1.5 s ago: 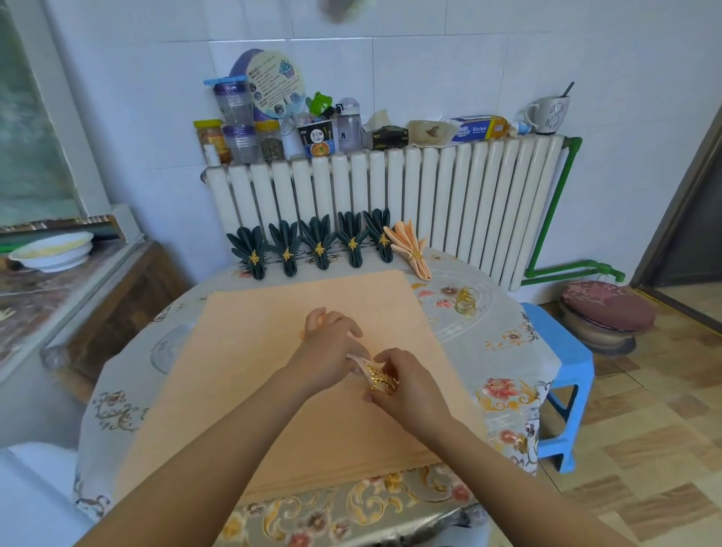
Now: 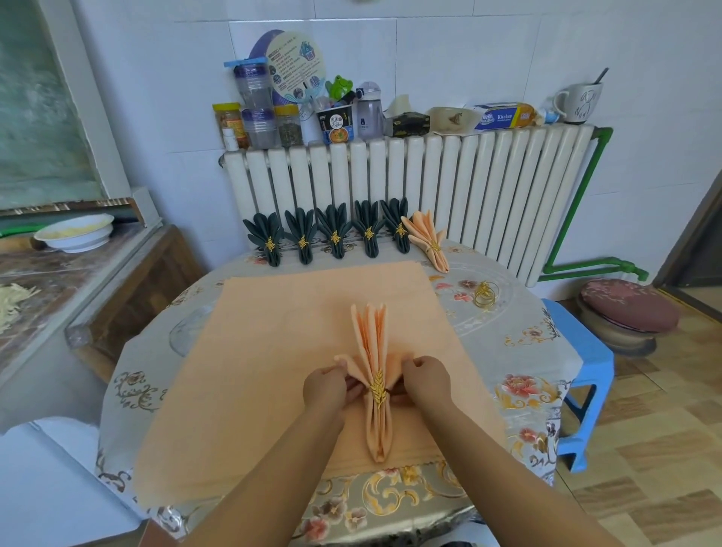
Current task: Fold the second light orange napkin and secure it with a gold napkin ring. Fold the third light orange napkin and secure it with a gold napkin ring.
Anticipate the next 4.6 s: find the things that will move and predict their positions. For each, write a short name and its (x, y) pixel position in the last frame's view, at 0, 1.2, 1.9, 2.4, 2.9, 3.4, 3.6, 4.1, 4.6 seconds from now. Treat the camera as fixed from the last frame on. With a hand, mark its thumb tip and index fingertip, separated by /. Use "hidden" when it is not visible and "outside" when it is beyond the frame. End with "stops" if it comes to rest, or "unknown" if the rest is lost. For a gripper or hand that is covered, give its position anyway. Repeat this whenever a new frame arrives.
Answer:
pleated light orange napkin: (376, 378) (379, 269) (390, 248) (392, 249) (390, 242) stops
gold napkin ring: (379, 389) (381, 276) (392, 254) (393, 255) (391, 249) stops
left hand: (344, 363)/(349, 369) (366, 268)/(368, 272) (378, 248)/(379, 249) (381, 246)/(382, 252) (374, 249)/(376, 257) (367, 294)/(370, 298) (364, 331)/(367, 335) (367, 426)/(368, 416) (365, 447)/(364, 432)
right hand: (410, 354)/(403, 374) (393, 261)/(387, 273) (399, 236)/(395, 248) (403, 239)/(399, 249) (399, 251)/(398, 251) (398, 302)/(387, 294) (398, 338)/(385, 332) (381, 431)/(368, 417) (375, 452)/(370, 436)

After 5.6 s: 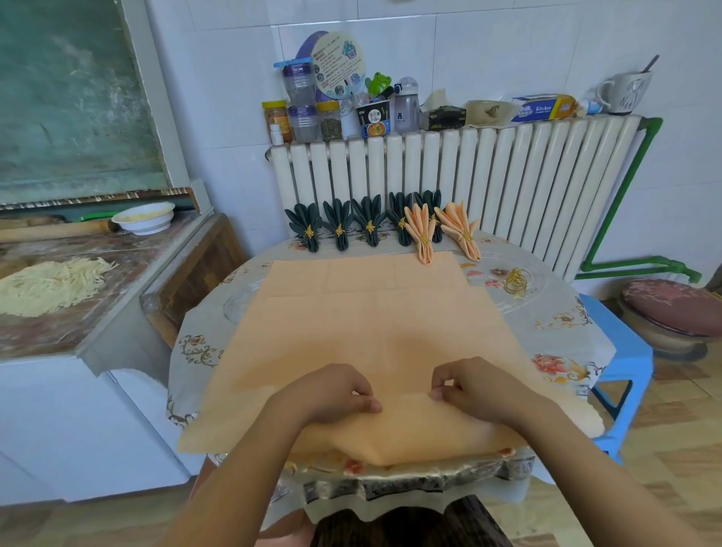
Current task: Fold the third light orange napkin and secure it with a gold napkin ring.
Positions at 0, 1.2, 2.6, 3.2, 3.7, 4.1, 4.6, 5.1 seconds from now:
light orange cloth napkin: (386, 378) (380, 363) (381, 341) (383, 338) (380, 336) (384, 339) (393, 360) (397, 357)
left hand: (381, 400)/(365, 410) (293, 295)/(295, 298) (370, 337)/(371, 321) (341, 358)/(336, 361) (330, 380)/(332, 377) (337, 376)/(330, 384) (346, 392)/(342, 400) (356, 382)/(348, 351)
right hand: (430, 384)/(433, 394) (440, 289)/(443, 291) (381, 336)/(381, 338) (417, 355)/(416, 357) (430, 371)/(430, 368) (441, 366)/(445, 373) (444, 386)/(459, 399) (364, 367)/(363, 350)

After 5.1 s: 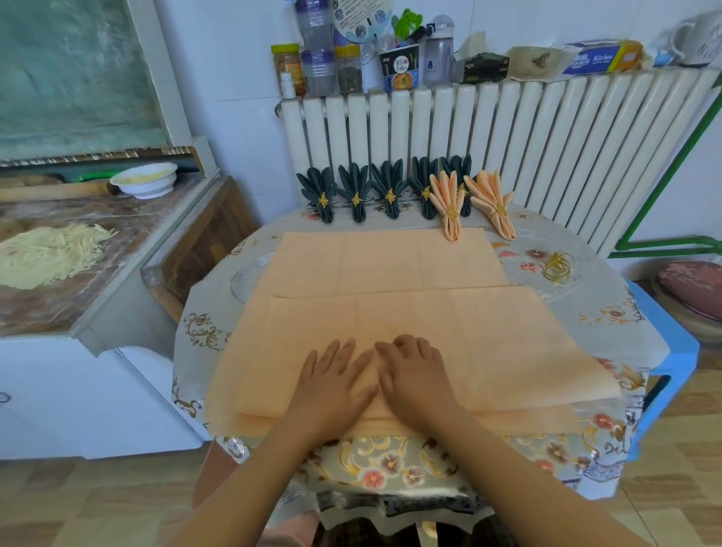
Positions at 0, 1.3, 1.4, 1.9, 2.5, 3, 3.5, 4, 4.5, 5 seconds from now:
light orange cloth napkin: (412, 344) (420, 342) (424, 342) (433, 347) (431, 347) stops
left hand: (370, 377)/(361, 340) (311, 319)/(290, 287) (330, 337)/(319, 307) (362, 367)/(365, 367) (335, 374)/(336, 340) (355, 374)/(345, 334) (360, 377)/(348, 337) (353, 370)/(341, 332) stops
right hand: (380, 361)/(377, 340) (374, 364)/(373, 335) (377, 353)/(376, 330) (383, 361)/(388, 384) (388, 373)/(407, 383) (395, 365)/(401, 389) (385, 380)/(404, 388) (391, 380)/(411, 388) (389, 387)/(410, 393) (379, 401)/(367, 355)

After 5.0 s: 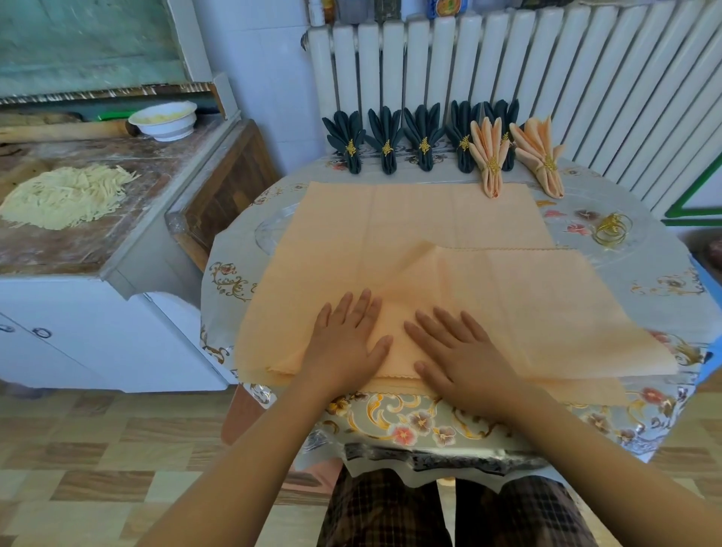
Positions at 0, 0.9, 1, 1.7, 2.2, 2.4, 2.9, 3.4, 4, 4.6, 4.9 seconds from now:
light orange cloth napkin: (469, 309) (481, 309) (481, 307) (480, 309) (464, 315) (472, 319) (473, 318) (456, 326) (449, 327) stops
left hand: (387, 332)/(376, 290) (386, 333)/(377, 293) (385, 331)/(376, 291) (428, 276)/(432, 251) (430, 277)/(434, 250) (429, 276)/(433, 248) (436, 278)/(434, 249) (441, 276)/(436, 248) (456, 294)/(446, 252) (456, 295)/(444, 250) (442, 285)/(438, 256)
right hand: (418, 361)/(403, 313) (418, 282)/(426, 252) (413, 316)/(423, 278) (437, 352)/(433, 304) (510, 262)/(499, 242) (516, 258)/(520, 244) (557, 245)/(567, 252) (482, 319)/(480, 321) (459, 351)/(451, 338) (454, 362)/(437, 341) (444, 373)/(438, 366)

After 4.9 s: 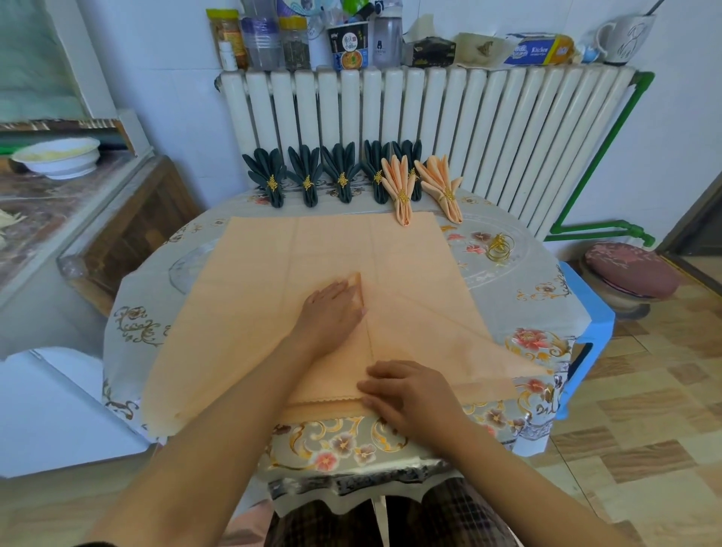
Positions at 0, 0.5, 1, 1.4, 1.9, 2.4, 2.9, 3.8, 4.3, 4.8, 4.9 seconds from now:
light orange cloth napkin: (369, 346) (367, 347) (365, 349) (364, 345) (370, 343) (384, 338) (386, 336) (385, 337) (384, 343) (397, 343) (397, 343)
left hand: (361, 308)/(356, 282) (337, 387)/(337, 336) (342, 384)/(342, 345) (286, 387)/(315, 373) (257, 287)/(269, 282) (341, 268)/(343, 275) (345, 274)/(344, 279) (373, 318)/(364, 285) (373, 318)/(365, 285) (373, 318)/(371, 284) (374, 318)/(372, 284)
right hand: (362, 393)/(358, 387) (362, 392)/(353, 383) (360, 397)/(357, 396) (362, 378)/(366, 380) (354, 389)/(369, 397) (364, 386)/(370, 379) (360, 390)/(358, 382) (364, 384)/(356, 382) (451, 341)/(444, 321) (466, 347)/(453, 319) (474, 339)/(449, 325)

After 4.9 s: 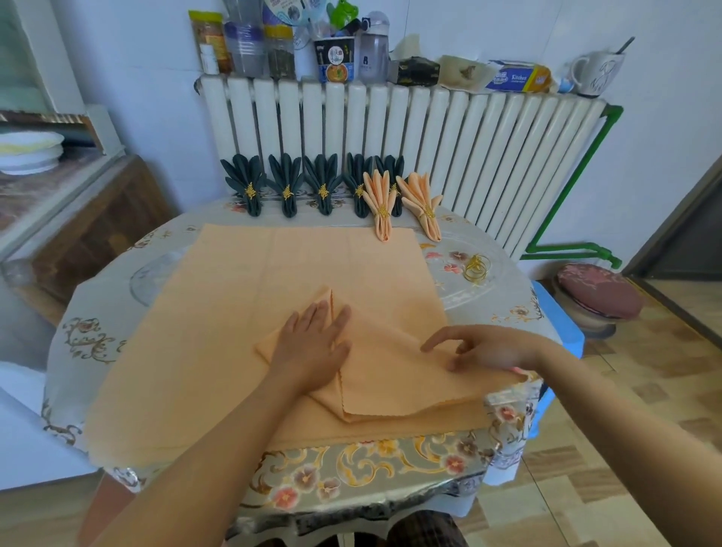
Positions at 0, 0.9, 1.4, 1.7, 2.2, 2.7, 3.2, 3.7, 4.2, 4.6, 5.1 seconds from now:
light orange cloth napkin: (370, 363) (344, 350) (344, 350) (339, 347) (341, 351) (372, 350) (366, 348) stops
left hand: (347, 336)/(346, 300) (335, 323)/(328, 293) (344, 328)/(342, 301) (342, 328)/(341, 301) (342, 327)/(342, 303) (332, 339)/(327, 343) (318, 339)/(319, 323) (365, 325)/(361, 313) (381, 342)/(382, 311) (373, 354)/(382, 322) (389, 388)/(397, 358)
right hand: (447, 361)/(422, 346) (366, 304)/(374, 316) (364, 313)/(361, 307) (360, 356)/(359, 351) (328, 409)/(331, 404) (441, 357)/(443, 359) (406, 351)/(401, 340) (414, 348)/(411, 340) (418, 349)/(402, 338) (422, 360)/(402, 331) (418, 374)/(411, 363)

